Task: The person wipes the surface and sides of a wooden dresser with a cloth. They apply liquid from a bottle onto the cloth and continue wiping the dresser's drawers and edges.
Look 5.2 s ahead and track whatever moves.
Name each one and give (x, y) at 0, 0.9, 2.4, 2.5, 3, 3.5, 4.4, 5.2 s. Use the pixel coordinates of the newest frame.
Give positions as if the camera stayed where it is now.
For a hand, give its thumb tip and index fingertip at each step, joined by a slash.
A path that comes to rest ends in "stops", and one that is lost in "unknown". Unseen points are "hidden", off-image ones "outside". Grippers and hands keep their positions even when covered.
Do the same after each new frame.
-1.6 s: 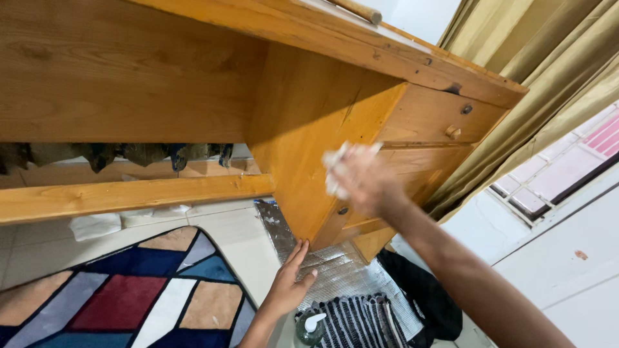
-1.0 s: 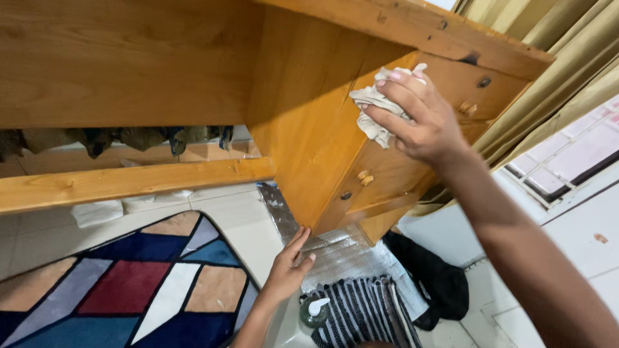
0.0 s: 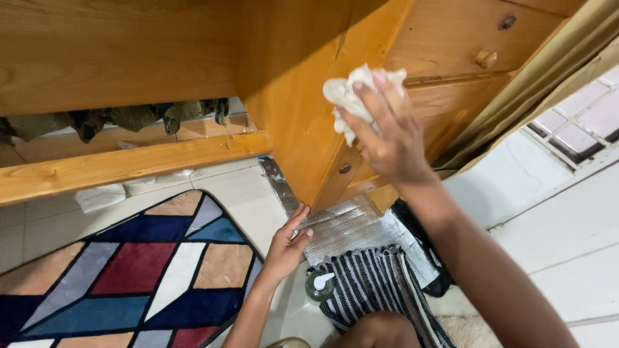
white cloth: (356, 99) (373, 75) (322, 142) (314, 160) (327, 40) (294, 180) (291, 188) (296, 199)
left hand: (310, 231)/(309, 207) (305, 232)/(294, 205) (303, 226)/(302, 210) (304, 226)/(303, 211) (300, 225)/(300, 210) (309, 236)/(300, 211) (311, 243)/(312, 215) (289, 234)/(297, 220)
right hand: (352, 124)/(341, 113) (365, 95)/(353, 82) (321, 175)/(320, 153) (315, 186)/(315, 168) (311, 83)/(318, 59) (301, 203)/(300, 192) (300, 210)/(298, 200) (301, 221)/(297, 205)

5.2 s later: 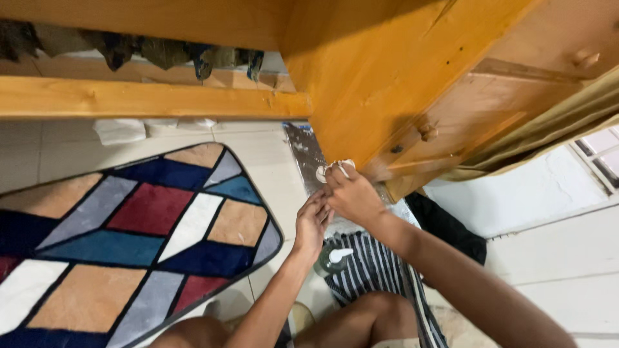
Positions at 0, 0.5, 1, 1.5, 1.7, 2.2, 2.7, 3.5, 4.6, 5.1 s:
white cloth: (333, 170) (359, 96) (326, 174) (382, 132) (358, 149) (384, 206) (383, 167) (365, 250) (346, 237) (342, 236)
left hand: (316, 204)/(323, 192) (314, 203)/(324, 193) (308, 205)/(314, 199) (324, 210)/(330, 206) (322, 215)/(329, 210) (333, 221)/(335, 209) (334, 232)/(338, 220) (342, 244)/(340, 233) (335, 252)/(337, 245) (332, 252)/(336, 247)
right hand: (334, 193)/(332, 176) (354, 128)/(359, 107) (331, 196)/(329, 178) (377, 158)/(374, 140) (353, 178)/(348, 155) (382, 221)/(380, 201) (371, 171)/(396, 167) (378, 253)/(368, 239) (351, 231)/(344, 234) (349, 231)/(341, 234)

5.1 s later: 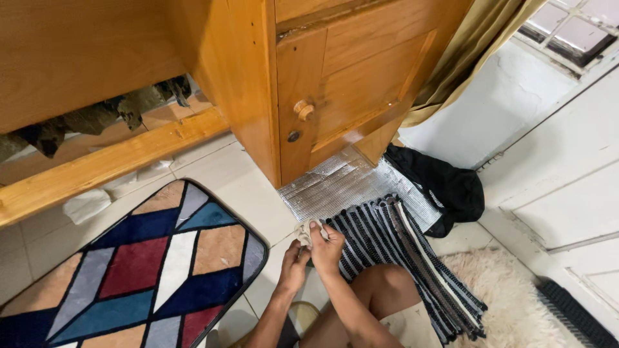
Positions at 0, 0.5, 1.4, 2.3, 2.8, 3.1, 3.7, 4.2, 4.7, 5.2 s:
white cloth: (309, 232) (311, 236) (338, 230) (329, 242) (331, 228) (366, 166) (307, 170) (391, 118) (297, 183) (380, 130)
left hand: (309, 250)/(313, 243) (311, 252)/(313, 244) (309, 244)/(305, 226) (323, 259)/(314, 239) (326, 256)/(306, 220) (320, 247)/(309, 223) (321, 251)/(314, 234) stops
right hand: (314, 225)/(309, 230) (316, 226)/(310, 231) (356, 228)/(337, 214) (344, 242)/(327, 232) (336, 229)/(337, 214) (364, 166)/(373, 155) (304, 178)/(314, 167) (383, 117)/(393, 110) (300, 192)/(304, 176) (371, 132)/(380, 127)

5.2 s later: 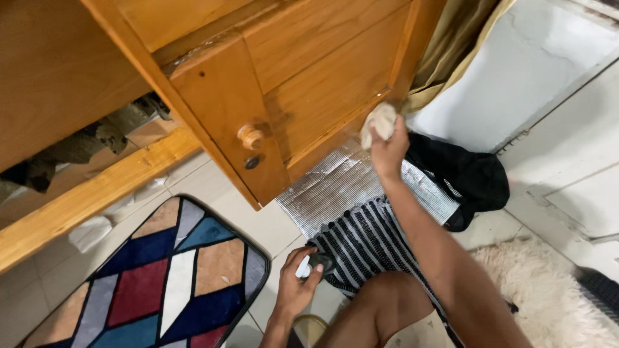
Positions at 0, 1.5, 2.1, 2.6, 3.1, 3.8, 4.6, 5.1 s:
white cloth: (379, 123) (280, 213) (284, 208) (297, 80) (308, 29) (370, 5) (295, 50) outside
right hand: (369, 126)/(379, 119) (292, 231)/(282, 208) (300, 219)/(283, 202) (307, 108)/(299, 68) (308, 54)/(293, 10) (373, 29)/outside (316, 58)/(298, 38) outside

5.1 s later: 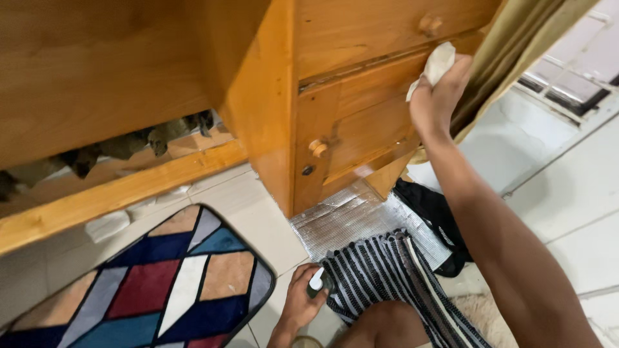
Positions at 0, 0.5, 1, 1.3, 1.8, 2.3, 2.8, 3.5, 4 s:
white cloth: (435, 66) (331, 134) (312, 173) (345, 151) (337, 147) (318, 133) (332, 145) (322, 187) (325, 141)
left hand: (325, 291)/(321, 270) (323, 293)/(318, 270) (323, 294)/(317, 271) (323, 297)/(318, 268) (322, 293)/(316, 264) (319, 294)/(315, 265) (315, 293)/(307, 262) (315, 290)/(307, 259) (315, 285)/(308, 256)
right hand: (429, 71)/(445, 56) (337, 148)/(336, 126) (324, 186)/(311, 166) (349, 164)/(345, 133) (351, 157)/(330, 130) (324, 162)/(315, 148) (337, 156)/(324, 138) (324, 187)/(324, 162) (325, 145)/(325, 118)

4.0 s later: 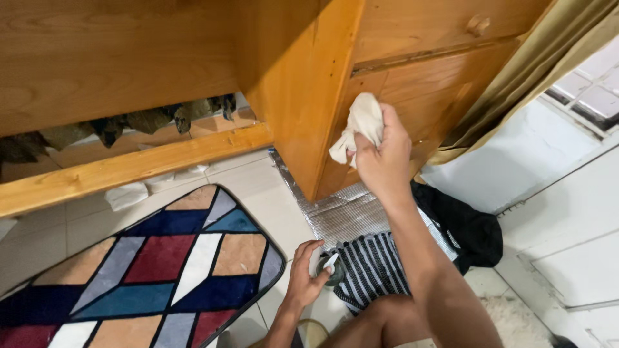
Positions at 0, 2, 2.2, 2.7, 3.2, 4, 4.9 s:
white cloth: (360, 126) (345, 35) (327, 86) outside (366, 21) (353, 47) (311, 75)
left hand: (327, 271)/(323, 241) outside outside outside outside outside outside
right hand: (359, 130)/(363, 104) (345, 44)/(344, 20) (329, 108)/(323, 89) (425, 23)/outside (364, 40)/(366, 2) (359, 44)/(358, 27) (321, 90)/(321, 66)

